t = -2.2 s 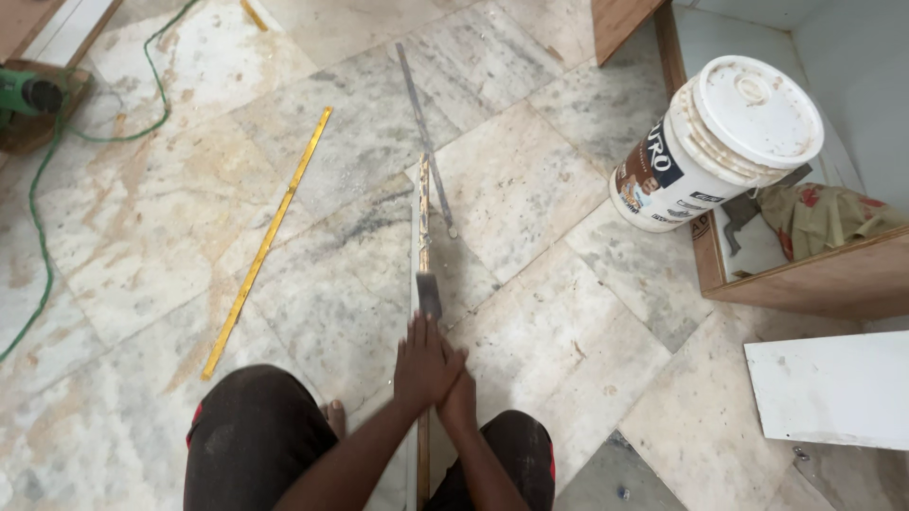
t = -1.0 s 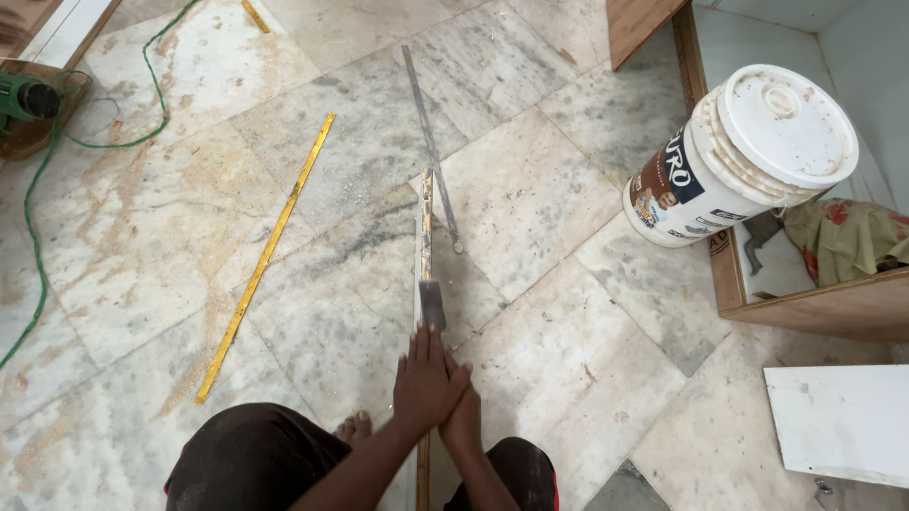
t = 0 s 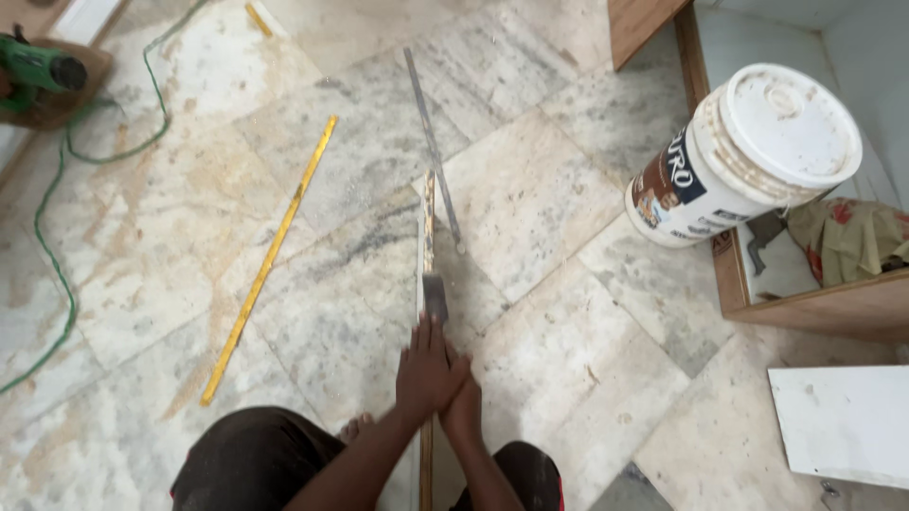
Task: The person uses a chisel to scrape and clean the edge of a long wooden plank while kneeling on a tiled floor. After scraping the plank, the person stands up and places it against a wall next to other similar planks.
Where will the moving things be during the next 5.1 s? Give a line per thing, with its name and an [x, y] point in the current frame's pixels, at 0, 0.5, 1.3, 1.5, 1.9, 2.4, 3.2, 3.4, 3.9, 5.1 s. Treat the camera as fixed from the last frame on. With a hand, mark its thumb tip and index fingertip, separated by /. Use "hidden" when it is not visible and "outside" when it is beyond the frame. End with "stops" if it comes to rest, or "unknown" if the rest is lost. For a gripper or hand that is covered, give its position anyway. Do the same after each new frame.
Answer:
metal chisel with dark handle: [438, 309] [436, 322] [436, 324] [437, 294] [435, 321] [439, 320] [437, 309] [435, 282] [438, 270] [444, 287]
left hand: [468, 358]/[431, 320] [468, 364]/[433, 325] [466, 369]/[433, 331] [466, 338]/[434, 300] [466, 363]/[432, 324] [468, 365]/[433, 326] [464, 348]/[431, 311] [462, 320]/[430, 286] [467, 308]/[436, 275] [473, 325]/[442, 288]
right hand: [441, 361]/[446, 336] [438, 375]/[446, 349] [437, 375]/[446, 351] [444, 348]/[446, 329] [438, 382]/[450, 353] [441, 378]/[449, 356] [445, 354]/[444, 335] [442, 332]/[441, 314] [446, 318]/[447, 301] [443, 339]/[451, 316]

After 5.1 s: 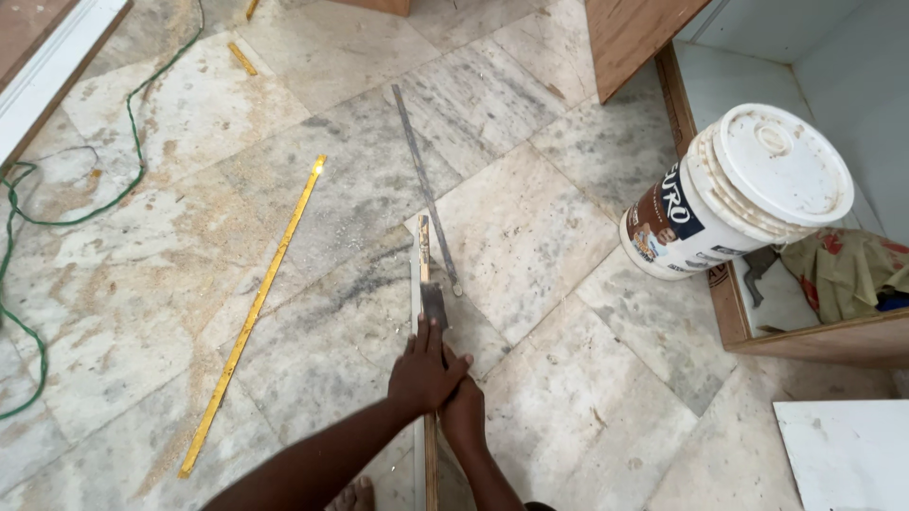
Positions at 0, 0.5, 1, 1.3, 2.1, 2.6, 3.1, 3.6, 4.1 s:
metal chisel with dark handle: [435, 315] [434, 279] [433, 275] [436, 264] [438, 251] [442, 263] [444, 258] [442, 249] [439, 258]
left hand: [469, 353]/[432, 315] [468, 327]/[432, 289] [466, 325]/[435, 288] [465, 316]/[437, 277] [468, 298]/[440, 263] [470, 305]/[444, 270] [471, 304]/[445, 271] [469, 293]/[444, 262] [469, 294]/[443, 258]
right hand: [439, 372]/[445, 345] [443, 340]/[448, 313] [448, 338]/[448, 315] [445, 329]/[448, 307] [452, 307]/[453, 285] [453, 306]/[454, 285] [456, 316]/[456, 294] [452, 308]/[453, 288] [450, 304]/[452, 285]

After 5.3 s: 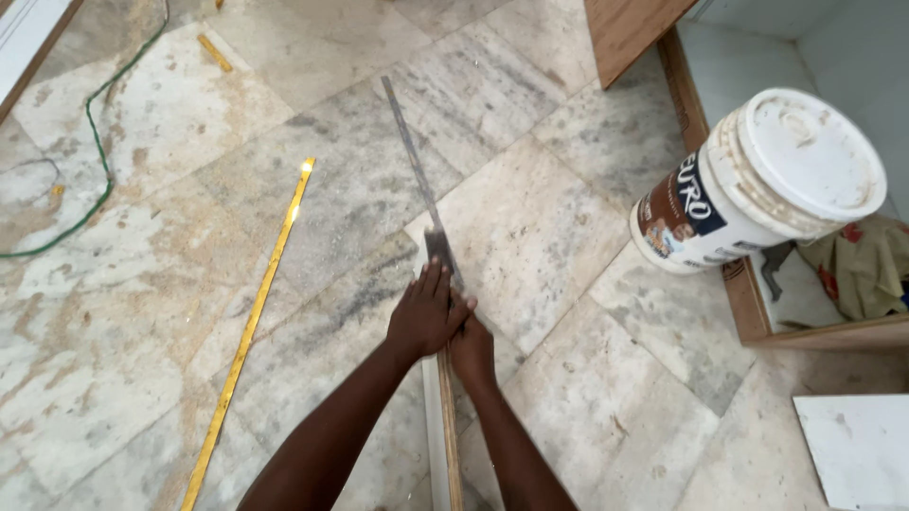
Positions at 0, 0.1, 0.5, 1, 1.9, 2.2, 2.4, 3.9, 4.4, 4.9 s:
metal chisel with dark handle: [440, 258] [436, 251] [435, 273] [431, 272] [427, 473] [427, 462] [423, 458] [422, 416] [421, 376] [426, 335]
left hand: [472, 300]/[441, 265] [469, 299]/[439, 265] [468, 309]/[438, 276] [459, 309]/[435, 282] [436, 490]/[425, 492] [435, 459]/[416, 464] [435, 457]/[414, 459] [434, 408]/[413, 414] [432, 378]/[412, 385] [436, 337]/[419, 349]
right hand: [451, 314]/[451, 291] [452, 310]/[450, 287] [450, 317]/[446, 295] [448, 319]/[445, 298] outside outside/[434, 490] outside/[426, 478] [404, 487]/[424, 444] [404, 448]/[421, 412] [405, 395]/[415, 372]

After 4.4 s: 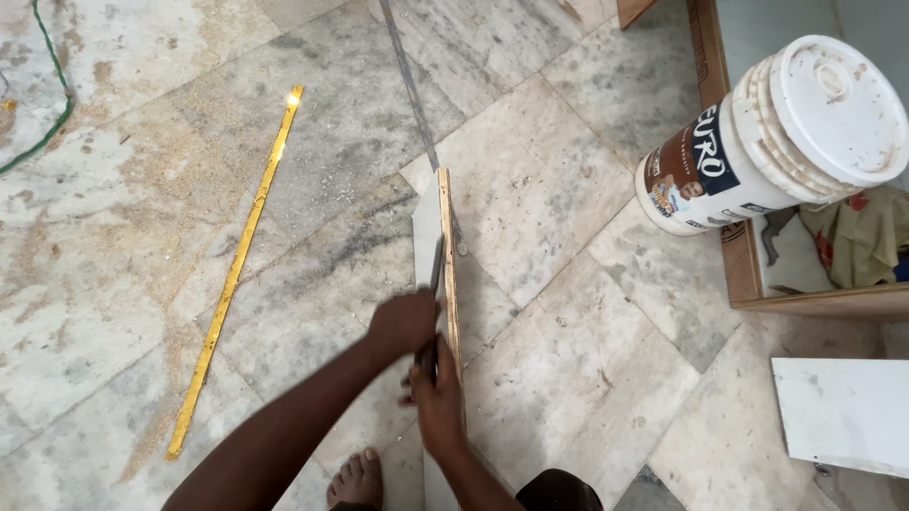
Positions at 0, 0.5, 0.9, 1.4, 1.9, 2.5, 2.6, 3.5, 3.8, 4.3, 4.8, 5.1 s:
metal chisel with dark handle: [432, 299] [439, 257] [434, 238] [438, 221] [525, 350] [470, 426] [470, 428] [465, 260] [461, 177] [454, 224] [450, 237] [468, 315]
white laminated plywood plank: [445, 329] [445, 329] [445, 329] [445, 329] [475, 341] [530, 338] [525, 339] [530, 309] [510, 292] [500, 285] [488, 295] [476, 317]
left hand: [443, 303]/[421, 308] [449, 261]/[429, 273] [440, 242]/[429, 229] [438, 229]/[437, 219] [424, 280]/[419, 269] [429, 301]/[433, 307] [423, 309]/[431, 312] [438, 343]/[431, 326] [433, 343]/[425, 330] [427, 346]/[422, 337] [438, 357]/[428, 344] [445, 361]/[432, 348]
right hand: [414, 368]/[431, 335] [417, 317]/[427, 295] [418, 277]/[424, 253] [425, 259]/[421, 244] [525, 400]/[507, 364] [478, 443]/[464, 431] [475, 446]/[465, 438] [464, 268]/[457, 267] [461, 187]/[454, 195] [457, 234]/[446, 233] [455, 253]/[460, 224] [475, 360]/[469, 314]

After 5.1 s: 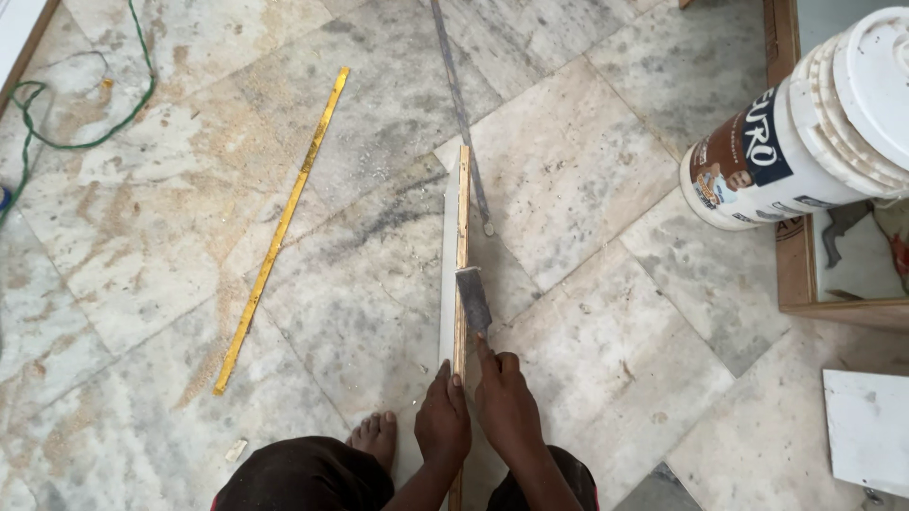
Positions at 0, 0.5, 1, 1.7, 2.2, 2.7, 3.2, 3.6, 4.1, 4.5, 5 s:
metal chisel with dark handle: [480, 332] [470, 312] [467, 302] [470, 275] [474, 259] [470, 307] [475, 332] [477, 321] [482, 358] [474, 349] [481, 291]
white laminated plywood plank: [454, 329] [450, 335] [447, 337] [451, 338] [451, 342] [449, 339] [450, 345] [453, 347] [453, 344] [456, 352] [461, 352]
right hand: [483, 380]/[481, 332] [470, 352]/[471, 310] [463, 333]/[464, 295] [468, 314]/[469, 278] [472, 290]/[472, 257] [472, 343]/[471, 302] [474, 361]/[473, 322] [475, 347]/[474, 309] [482, 397]/[479, 357] [476, 389]/[473, 348] [481, 325]/[480, 289]

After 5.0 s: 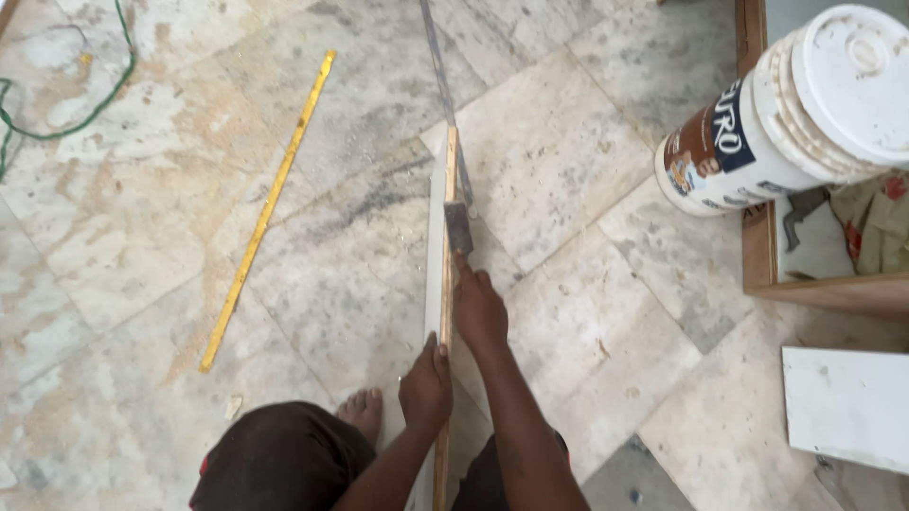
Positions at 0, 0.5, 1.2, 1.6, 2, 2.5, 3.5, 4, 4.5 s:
metal chisel with dark handle: [460, 255] [466, 209] [477, 248] [504, 374] [566, 452] outside hidden outside outside
white laminated plywood plank: [440, 309] [442, 303] [440, 297] [441, 315] [441, 346] [557, 330] outside hidden outside
left hand: [440, 347]/[433, 334] [445, 347]/[433, 335] [447, 352]/[430, 337] [451, 372]/[437, 363] [418, 440]/[406, 421] outside/[449, 486] outside unknown
right hand: [460, 287]/[460, 253] [462, 235]/[462, 204] [471, 260]/[475, 238] [484, 375]/[492, 377] [553, 468]/[546, 444] outside unknown

